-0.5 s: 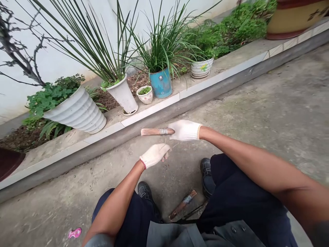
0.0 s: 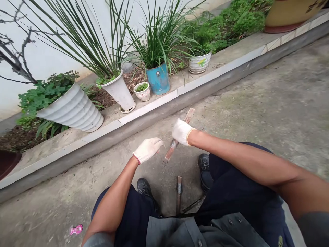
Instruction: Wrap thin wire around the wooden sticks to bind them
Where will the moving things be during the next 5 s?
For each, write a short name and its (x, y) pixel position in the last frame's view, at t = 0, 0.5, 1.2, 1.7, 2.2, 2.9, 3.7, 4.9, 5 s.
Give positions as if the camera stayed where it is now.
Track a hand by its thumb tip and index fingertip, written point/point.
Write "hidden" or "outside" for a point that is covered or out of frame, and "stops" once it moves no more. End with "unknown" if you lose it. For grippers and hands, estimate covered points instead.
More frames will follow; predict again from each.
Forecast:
wire-bound bundle of wooden sticks: (180, 134) (165, 120) (176, 122) (183, 123) (167, 143) (181, 138) (164, 137) (174, 144) (172, 136)
thin wire: (164, 145) (165, 134) (162, 144) (171, 142) (170, 143) (167, 145) (161, 143) (163, 140) (163, 139)
wooden stick with wire coil: (179, 196) (180, 196) (198, 193) (198, 191) (192, 192) (189, 190) stops
left hand: (162, 143)/(160, 150) (170, 147)/(172, 152) (159, 142)/(157, 149) (169, 149)/(170, 154) (165, 144)/(162, 151) (161, 145)/(161, 151) (155, 134)/(167, 146) (158, 139)/(161, 139) (160, 140)/(162, 140)
right hand: (179, 138)/(179, 138) (167, 126)/(170, 124) unknown

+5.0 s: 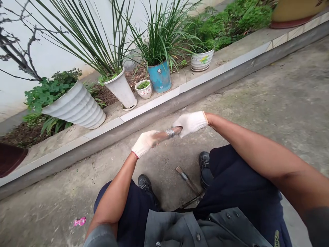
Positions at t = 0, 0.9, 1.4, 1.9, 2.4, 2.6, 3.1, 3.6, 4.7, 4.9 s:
wire-bound bundle of wooden sticks: (172, 132) (162, 117) (178, 132) (157, 117) (168, 149) (155, 138) (139, 124) hidden (169, 156) (156, 129)
thin wire: (163, 136) (163, 130) (161, 139) (157, 130) (163, 147) (156, 142) (137, 130) (150, 135) (163, 149) (159, 138)
wooden stick with wire coil: (187, 180) (187, 180) (187, 180) (187, 180) (187, 180) (187, 180) (181, 172) (184, 156) (188, 155) (188, 155)
left hand: (160, 136)/(162, 137) (161, 138)/(164, 142) (158, 142)/(159, 148) (159, 140)/(160, 145) (160, 146)/(157, 152) (153, 142)/(154, 144) (139, 134)/(141, 138) (145, 138)/(146, 142) (159, 143)/(157, 150) (159, 141)/(160, 147)
right hand: (181, 137)/(179, 134) (171, 120)/(171, 119) (181, 136)/(180, 135) (165, 125)/(164, 121) (178, 144)/(176, 143) (167, 140)/(165, 138) (147, 133)/(148, 130) unknown

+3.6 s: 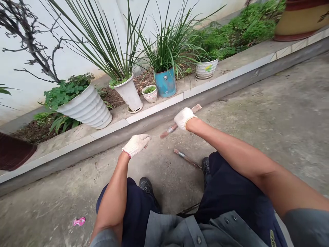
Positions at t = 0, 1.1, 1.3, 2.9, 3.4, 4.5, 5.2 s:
wire-bound bundle of wooden sticks: hidden (172, 157) (161, 130) (178, 180) (184, 127) (185, 171) (182, 122)
thin wire: (156, 135) (167, 150) (164, 138) (168, 163) (167, 149) (172, 163) (164, 142)
wooden stick with wire coil: (187, 158) (191, 160) (191, 160) (191, 160) (191, 160) (191, 160) (195, 173)
left hand: (150, 138)/(151, 142) (163, 144)/(162, 150) (164, 141)/(165, 148) (159, 154)/(162, 158) (162, 154)/(164, 161) (163, 157)/(162, 163) (161, 156)/(164, 159)

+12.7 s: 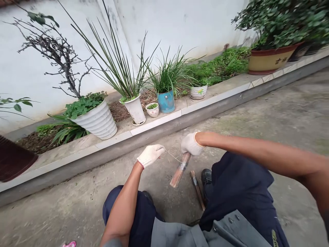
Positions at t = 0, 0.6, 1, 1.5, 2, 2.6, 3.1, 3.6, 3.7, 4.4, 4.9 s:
wire-bound bundle of wooden sticks: (183, 163) (174, 131) (170, 173) (172, 123) (173, 172) (179, 125) (156, 156) (181, 135) (182, 146) (180, 132) (181, 130)
thin wire: (173, 156) (160, 146) (167, 162) (161, 138) (166, 159) (165, 143) (166, 145) (167, 147) (166, 149) (172, 143) (173, 151)
left hand: (163, 149)/(164, 154) (159, 152)/(160, 158) (164, 155)/(164, 161) (161, 151)/(163, 155) (159, 151)/(161, 156) (160, 152)/(162, 156) (161, 151)/(163, 156) (162, 150)/(162, 157) (160, 148)/(161, 154) (168, 145)/(169, 150) (167, 148)/(164, 154)
right hand: (193, 154)/(190, 154) (180, 135)/(177, 133) (184, 165)/(181, 164) (177, 128)/(175, 125) (190, 166)/(186, 163) (177, 130)/(177, 128) (173, 155)/(171, 152) (183, 139)/(182, 138) (189, 146)/(187, 145) (181, 134)/(180, 134) unknown

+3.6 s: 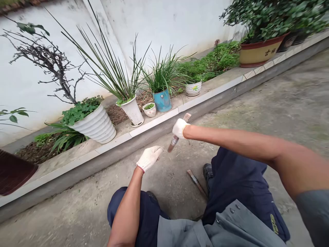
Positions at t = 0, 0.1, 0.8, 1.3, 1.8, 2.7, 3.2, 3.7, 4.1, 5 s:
wire-bound bundle of wooden sticks: (179, 132) (181, 143) (179, 130) (179, 128) (180, 126) (182, 142) (172, 127) (173, 142) (181, 132) (185, 138)
thin wire: (167, 145) (166, 147) (170, 141) (172, 149) (168, 144) (171, 152) (167, 139) (169, 143) (172, 147) (172, 148)
left hand: (162, 149)/(163, 155) (160, 148)/(160, 153) (167, 143)/(168, 148) (166, 146)/(164, 153) (164, 149)/(164, 154) (164, 152)/(164, 158) (172, 153)/(174, 156) (165, 148)/(167, 151) (169, 153)/(171, 157) (167, 152)/(167, 159)
right hand: (181, 136)/(181, 136) (188, 143)/(186, 142) (179, 132)/(178, 132) unknown

